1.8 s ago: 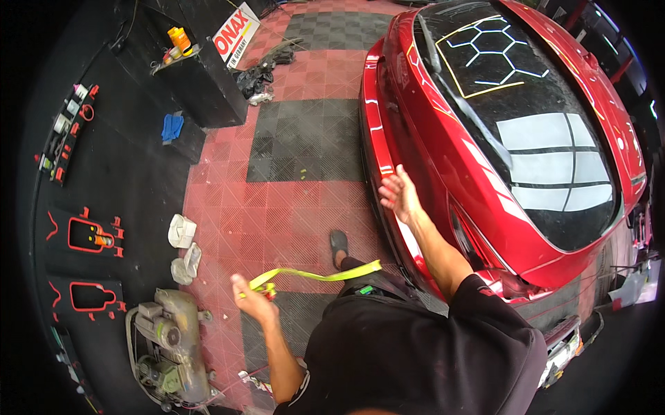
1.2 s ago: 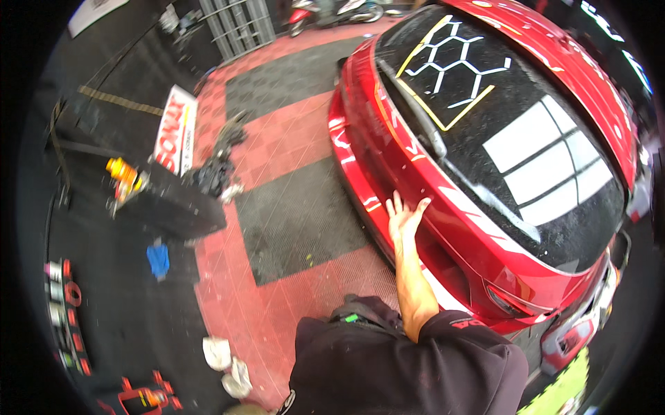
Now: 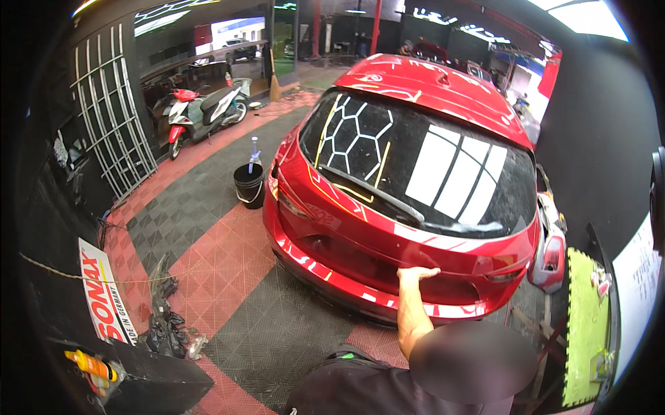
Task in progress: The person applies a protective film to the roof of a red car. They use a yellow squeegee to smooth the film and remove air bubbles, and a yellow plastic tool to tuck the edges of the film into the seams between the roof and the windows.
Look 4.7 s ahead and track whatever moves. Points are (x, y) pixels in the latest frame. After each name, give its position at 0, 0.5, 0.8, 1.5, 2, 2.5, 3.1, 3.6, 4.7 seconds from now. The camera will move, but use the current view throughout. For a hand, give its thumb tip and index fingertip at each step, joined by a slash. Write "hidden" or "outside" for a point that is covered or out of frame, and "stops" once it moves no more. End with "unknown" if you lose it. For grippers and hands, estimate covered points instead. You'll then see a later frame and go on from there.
wad of yellow masking tape: (275, 411) (301, 384) (321, 363) (439, 168) (481, 322) (555, 324) (589, 279) (573, 238) (541, 213)
red car tailgate: (400, 237) (407, 218) (426, 163) (441, 66) (400, 45) stops
left hand: (262, 388)/(264, 392) (267, 385)/(268, 390) (323, 346)/(328, 352) (423, 138)/(438, 116) (483, 312)/(485, 313) (555, 323)/(560, 323) (585, 267)/(582, 295) (577, 240)/(579, 262) (540, 207)/(535, 205)
right hand: (439, 271)/(427, 261) (458, 256)/(441, 237) (524, 200)/(489, 191) (577, 255)/(619, 236) (558, 283)/(583, 246) (570, 312)/(559, 321) (592, 274)/(580, 272) (569, 239)/(566, 242) (540, 166)/(536, 164)

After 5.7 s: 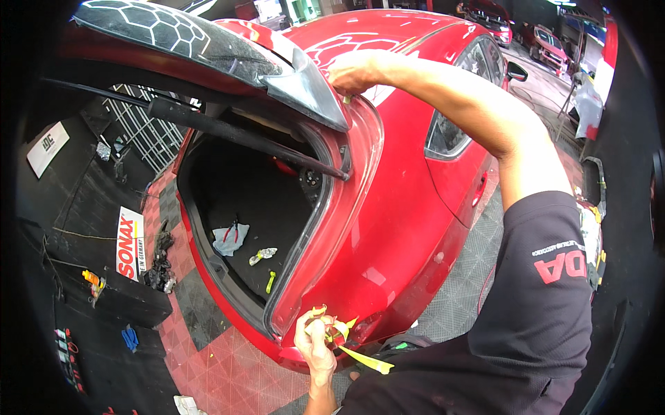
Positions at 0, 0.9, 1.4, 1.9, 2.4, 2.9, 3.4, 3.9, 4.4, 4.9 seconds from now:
wad of yellow masking tape: (335, 333) (341, 341) (337, 342) (475, 197) (547, 170) (548, 219) (532, 200) (528, 197) (528, 195) (527, 189)
left hand: (315, 322)/(315, 313) (321, 333)/(320, 323) (304, 329)/(328, 335) (471, 196)/(449, 176) (482, 105)/(478, 95) (378, 55)/(378, 53) (381, 55)/(379, 54) (376, 56)/(375, 55) (379, 43)/(378, 41) (378, 57)/(379, 55)
right hand: (349, 92)/(349, 87) (347, 100)/(346, 97) (357, 75)/(357, 70) (482, 181)/(454, 178) (552, 153)/(547, 160) (553, 200)/(548, 212) (530, 181)/(528, 192) (525, 179)/(523, 189) (525, 178)/(524, 188) (524, 172)/(523, 181)

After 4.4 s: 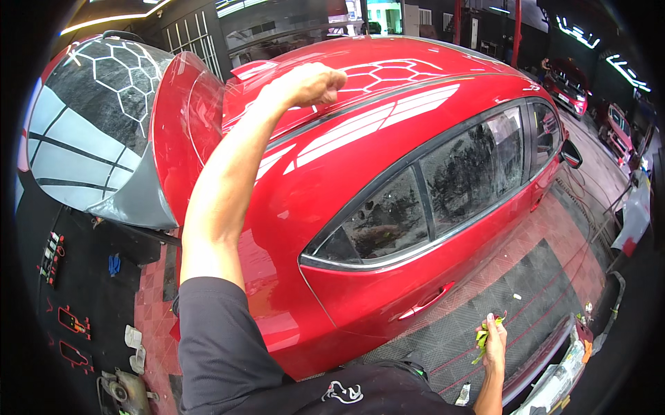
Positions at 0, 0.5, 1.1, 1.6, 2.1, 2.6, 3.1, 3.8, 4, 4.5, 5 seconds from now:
wad of yellow masking tape: (483, 336) (486, 329) (487, 329) (493, 333) (517, 304) (529, 294) (559, 209) (426, 68) (426, 46) (408, 53) (446, 13)
thin orange strip: hidden hidden hidden hidden hidden hidden (362, 73) (389, 62) (404, 62) (396, 66) (431, 11)
left hand: (327, 93)/(330, 90) (323, 113)/(328, 109) (321, 112)/(321, 108) (330, 96)/(328, 90) (328, 106)/(335, 99) (329, 92)/(330, 88) (349, 44)/(347, 44) (395, 16)/(388, 16) (411, 21)/(407, 25) (402, 17)/(400, 20) (410, 75)/(401, 73)
right hand: (493, 315)/(486, 324) (495, 308)/(489, 317) (497, 309)/(489, 318) (503, 312)/(496, 321) (524, 283)/(517, 293) (534, 272)/(528, 282) (557, 189)/(555, 203) (409, 54)/(421, 68) (412, 32)/(411, 42) (397, 37)/(396, 47) outside/(444, 1)

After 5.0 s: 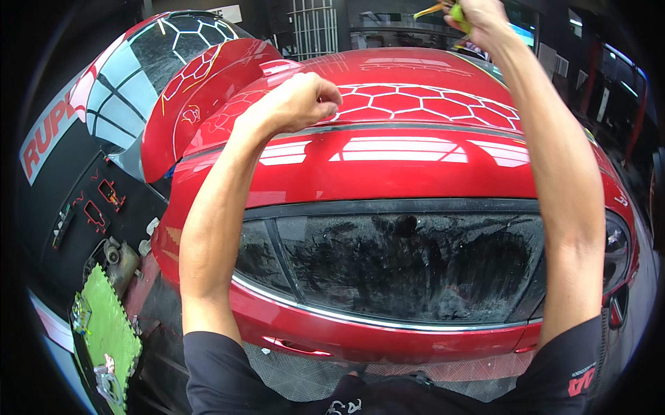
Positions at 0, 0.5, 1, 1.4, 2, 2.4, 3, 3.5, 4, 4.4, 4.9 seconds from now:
wad of yellow masking tape: (458, 16) (580, 79) (628, 158) (629, 176) (623, 196) (625, 208) (628, 224) (621, 229) (622, 230) (627, 235) (628, 240)
thin orange strip: (429, 11) (556, 81) (607, 157) (608, 171) (604, 190) (609, 202) (608, 219) (602, 222) (603, 220) (608, 222) (608, 228)
left hand: (335, 109)/(334, 104) (325, 124)/(332, 118) (334, 123)/(339, 119) (338, 124)/(338, 120) (342, 122)/(331, 120) (339, 121)/(343, 117) (339, 121)/(339, 117) (340, 120)/(341, 120) (336, 123)/(332, 119) (340, 122)/(336, 121) (341, 124)/(334, 124)
right hand: outside (577, 49)/(572, 53) (630, 130)/(624, 131) (635, 149)/(631, 145) (630, 169)/(623, 167) (635, 180)/(628, 177) (637, 203)/(632, 199) (633, 206)/(627, 201) (632, 207)/(627, 201) (638, 211)/(633, 204) (639, 218)/(636, 211)

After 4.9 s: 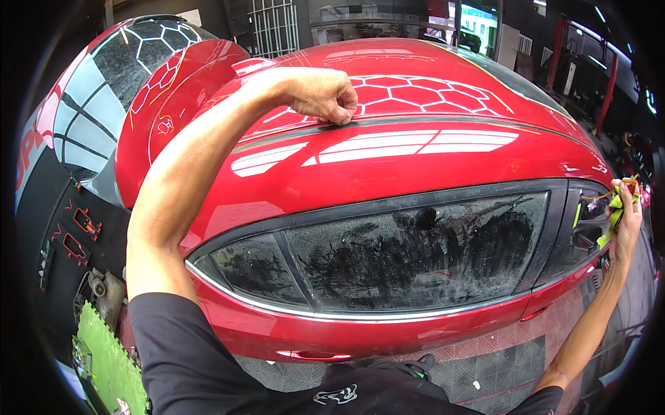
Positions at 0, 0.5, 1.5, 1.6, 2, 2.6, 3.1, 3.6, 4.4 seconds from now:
wad of yellow masking tape: (616, 205) (606, 206) (373, 122) (369, 123) (358, 119) (347, 114) (369, 127) (361, 117) (353, 107)
right hand: (625, 186)/(620, 180) (615, 184)/(611, 175) (386, 121)/(382, 117) (381, 122)/(378, 117) (358, 118)/(374, 116) (355, 118)/(368, 112) (375, 121)/(367, 113) (371, 111)/(375, 113) (354, 118)/(368, 114)

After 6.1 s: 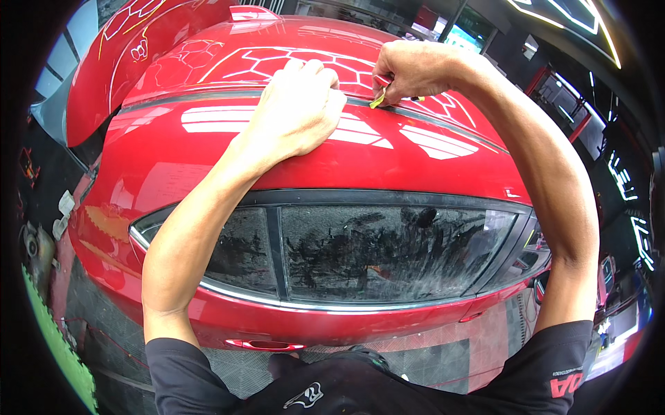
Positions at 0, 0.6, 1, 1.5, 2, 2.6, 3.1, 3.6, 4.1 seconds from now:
wad of yellow masking tape: (380, 98) (370, 94) (369, 95) (373, 90) (375, 98) (361, 96) (365, 92) (390, 99) (380, 99)
left hand: (334, 96)/(329, 92) (331, 96)/(327, 90) (332, 90)/(328, 88) (330, 89)/(326, 84) (326, 97)/(322, 91) stops

